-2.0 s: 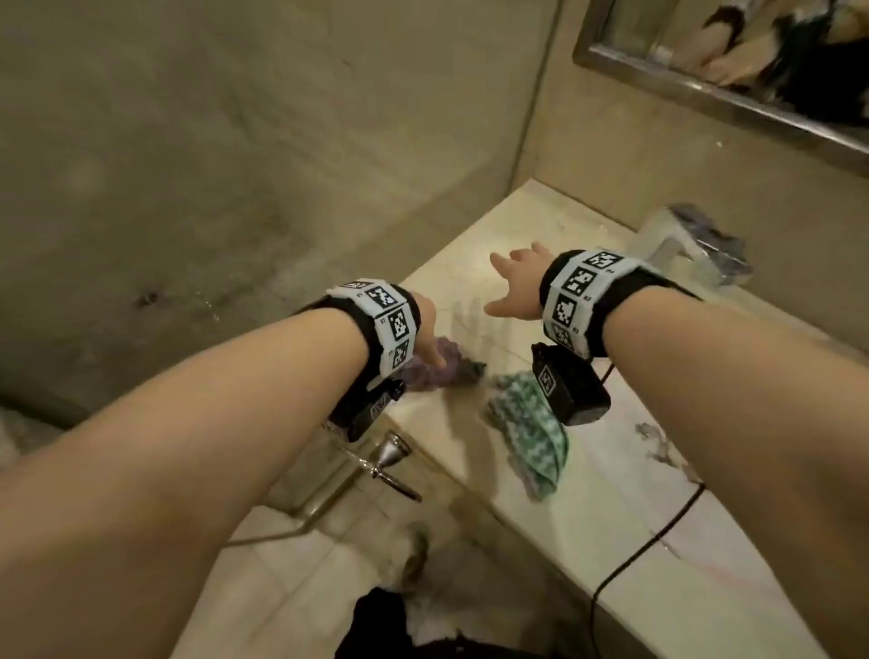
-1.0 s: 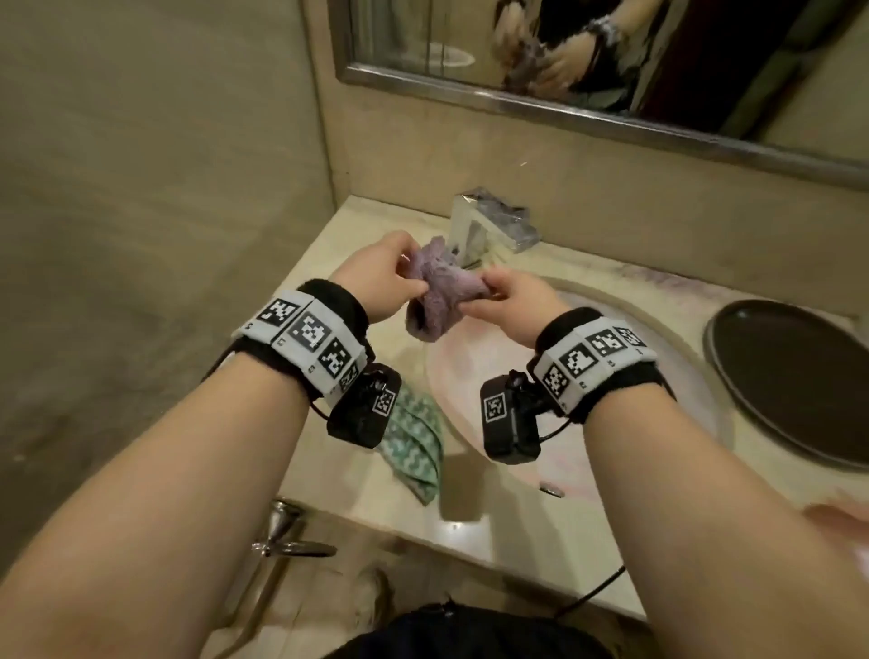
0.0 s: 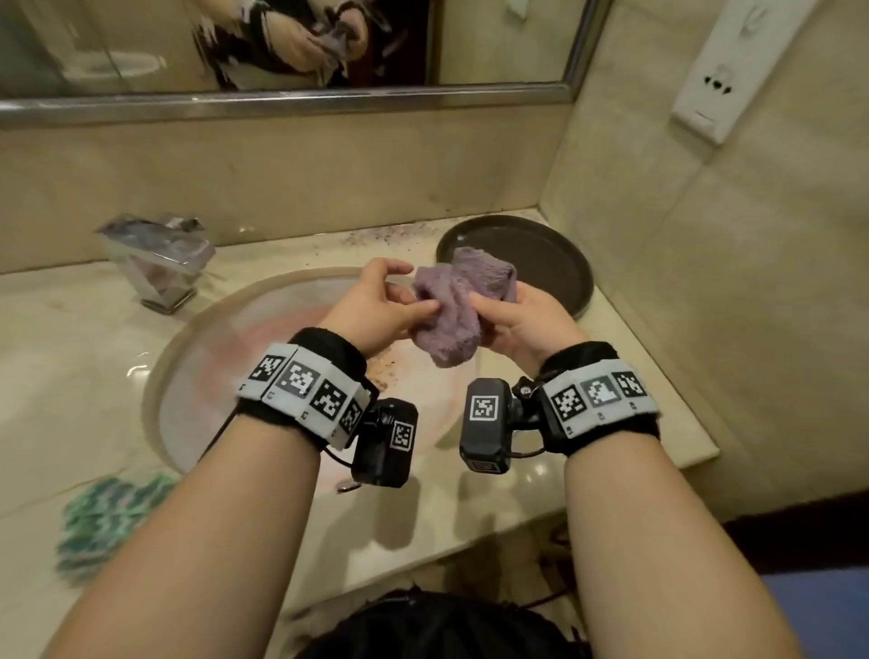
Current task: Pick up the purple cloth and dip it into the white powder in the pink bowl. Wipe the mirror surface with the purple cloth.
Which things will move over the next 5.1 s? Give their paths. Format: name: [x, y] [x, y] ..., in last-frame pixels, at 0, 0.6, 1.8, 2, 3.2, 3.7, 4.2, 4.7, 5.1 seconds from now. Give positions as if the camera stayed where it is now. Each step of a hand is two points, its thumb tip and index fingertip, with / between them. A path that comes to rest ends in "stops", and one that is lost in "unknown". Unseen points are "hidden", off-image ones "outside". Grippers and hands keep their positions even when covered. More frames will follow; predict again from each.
purple cloth: [460, 302] [498, 279] [616, 366] [615, 372] [652, 312] [610, 235] [529, 119] [447, 59] [420, 39]
left hand: [437, 303]/[414, 269] [474, 324]/[462, 262] [542, 386]/[523, 367] [539, 385]/[530, 378] [529, 367]/[528, 375] [468, 307]/[468, 316] [355, 215]/[356, 223] [413, 84]/[383, 29] outside
right hand: [465, 297]/[457, 278] [495, 294]/[488, 272] [611, 365]/[616, 343] [611, 376]/[617, 356] [660, 316]/[653, 301] [634, 213]/[626, 184] [555, 113]/[532, 107] [452, 72]/[453, 55] [462, 1]/outside

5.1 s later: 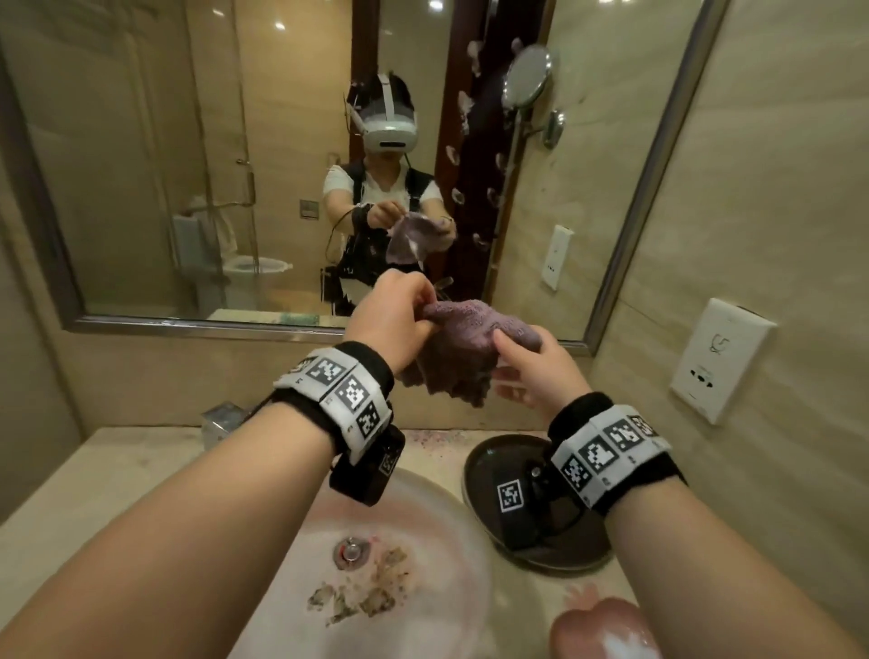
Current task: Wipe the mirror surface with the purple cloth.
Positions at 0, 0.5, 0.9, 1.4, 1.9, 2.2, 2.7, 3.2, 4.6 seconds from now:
purple cloth: [462, 347] [460, 280] [433, 173] [437, 61] [438, 49] [436, 42] [485, 44] [596, 77] [418, 11]
left hand: [434, 317]/[435, 302] [437, 245]/[427, 219] [403, 134]/[417, 138] [412, 72]/[416, 15] [423, 77]/[429, 10] [420, 50]/outside [471, 62]/outside [580, 92]/[598, 36] [405, 32]/outside
right hand: [491, 332]/[497, 326] [500, 261]/[525, 226] [455, 154]/[458, 138] [450, 35]/[458, 17] [444, 52]/outside [430, 55]/outside [482, 59]/[508, 3] [592, 89]/[623, 43] [408, 20]/outside

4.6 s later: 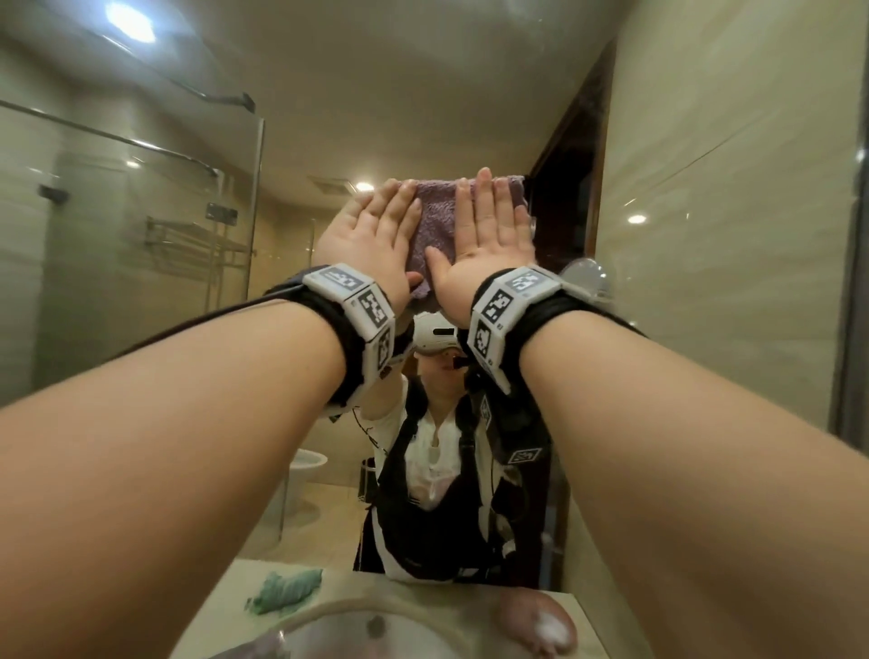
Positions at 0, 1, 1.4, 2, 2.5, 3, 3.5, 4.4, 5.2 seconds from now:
purple cloth: [441, 238] [484, 255] [430, 223] [409, 288] [388, 217] [484, 248] [581, 327] [736, 361] [338, 214]
left hand: [422, 260]/[412, 188] [467, 281]/[462, 207] [414, 254]/[400, 178] [396, 311]/[385, 238] [382, 252]/[355, 180] [469, 274]/[463, 197] [558, 357]/[565, 281] [696, 360]/[710, 306] [321, 243]/[313, 174]
right hand: [427, 247]/[467, 180] [477, 270]/[512, 202] [429, 234]/[449, 163] [408, 302]/[430, 232] [397, 233]/[394, 157] [486, 266]/[507, 190] [575, 354]/[611, 282] [747, 368]/[767, 306] [342, 254]/[349, 176]

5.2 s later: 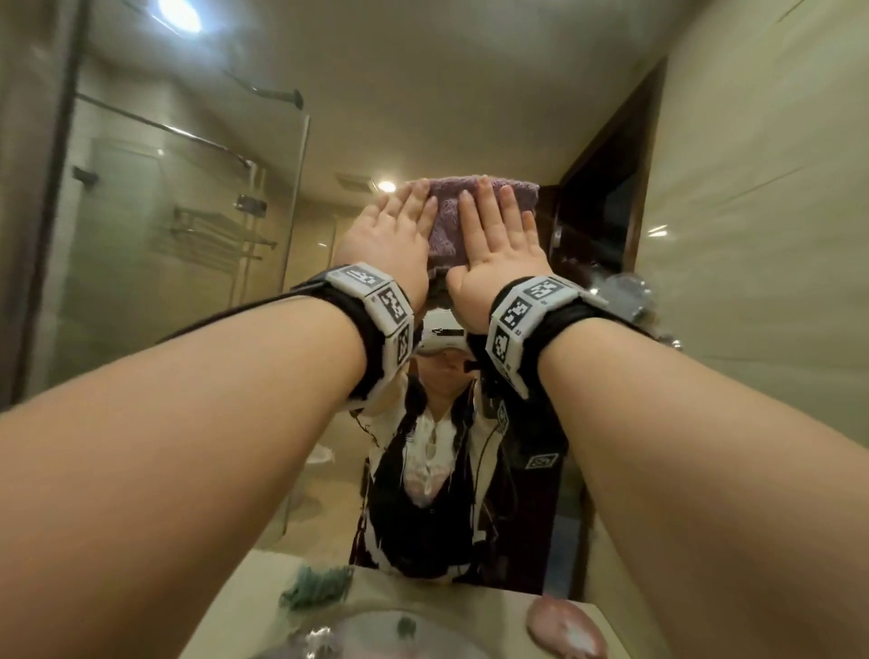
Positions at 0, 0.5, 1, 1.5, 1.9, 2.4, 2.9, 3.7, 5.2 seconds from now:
purple cloth: [452, 226] [483, 279] [628, 311] [797, 375] [866, 412] [759, 405] [534, 389] [484, 385] [860, 469]
left hand: [434, 254]/[431, 185] [470, 302]/[463, 233] [611, 335]/[617, 264] [776, 405]/[788, 335] [854, 450]/[861, 373] [724, 431]/[749, 361] [510, 409]/[521, 340] [468, 405]/[472, 336] [840, 498]/[854, 425]
right hand: [453, 264]/[464, 189] [490, 311]/[495, 236] [626, 347]/[642, 273] [783, 414]/[812, 341] [845, 452]/outside [742, 445]/[778, 374] [525, 428]/[552, 350] [483, 419]/[497, 342] [832, 506]/[860, 439]

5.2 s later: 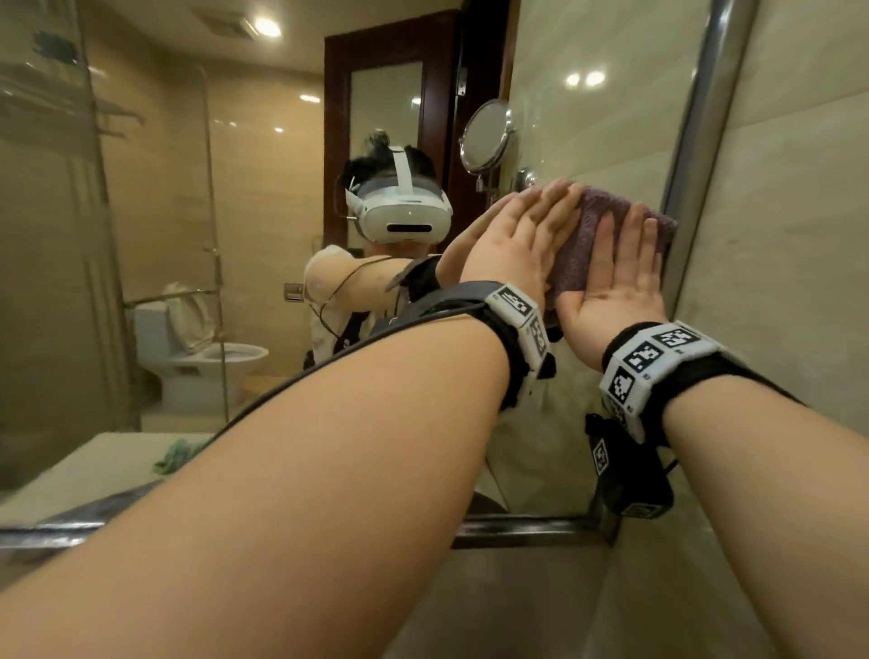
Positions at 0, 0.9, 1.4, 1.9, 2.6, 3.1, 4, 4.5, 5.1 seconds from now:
purple cloth: [588, 245] [370, 258] [201, 268] [216, 283] [464, 341] [575, 345] [404, 355] [222, 362] [221, 376]
left hand: [560, 274]/[582, 195] [344, 289]/[350, 200] [174, 295]/[158, 207] [191, 313]/[176, 231] [439, 369]/[442, 296] [551, 375]/[568, 307] [373, 380]/[385, 308] [186, 391]/[170, 312] [181, 400]/[166, 319]
right hand: [561, 287]/[604, 218] [366, 313]/[399, 216] [187, 323]/[235, 221] [236, 333]/[238, 240] [465, 383]/[486, 305] [563, 390]/[592, 310] [395, 402]/[428, 320] [224, 410]/[263, 325] [232, 409]/[263, 343]

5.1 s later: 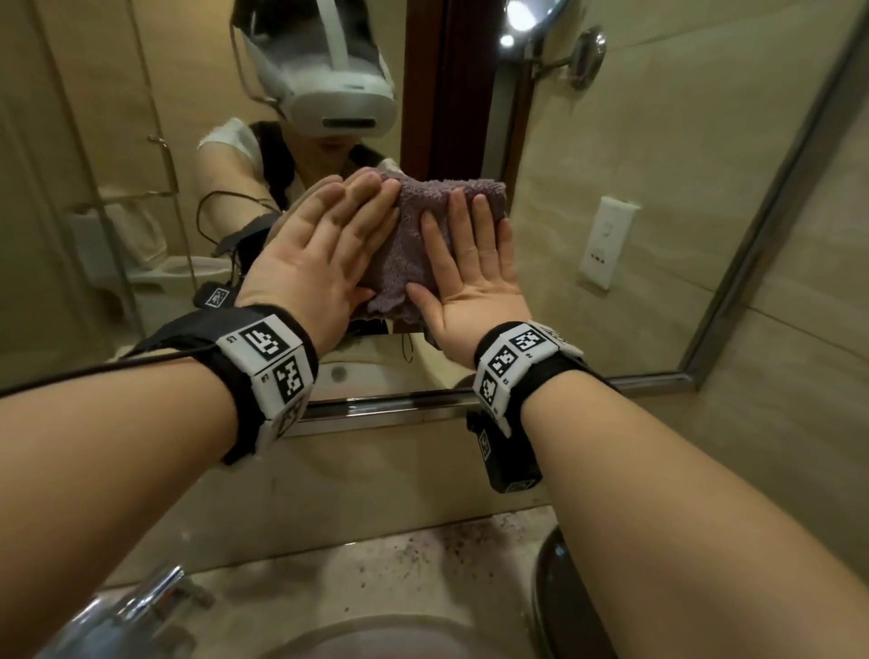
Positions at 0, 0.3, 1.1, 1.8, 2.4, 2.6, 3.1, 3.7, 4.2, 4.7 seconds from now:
purple cloth: [413, 247] [462, 264] [710, 269] [646, 279] [437, 282] [406, 288] [481, 310] [660, 320] [680, 321] [654, 326]
left hand: [380, 273]/[386, 177] [432, 295]/[448, 210] [684, 297]/[719, 227] [610, 299]/[656, 233] [398, 308]/[426, 232] [363, 314]/[391, 240] [444, 333]/[470, 265] [627, 338]/[663, 284] [648, 343]/[686, 290] [617, 350]/[654, 291]
right hand: [409, 286]/[434, 215] [458, 304]/[473, 235] [683, 295]/[724, 241] [618, 307]/[669, 249] [417, 316]/[463, 252] [384, 324]/[430, 258] [457, 350]/[498, 282] [628, 349]/[672, 290] [646, 351]/[693, 297] [623, 355]/[677, 299]

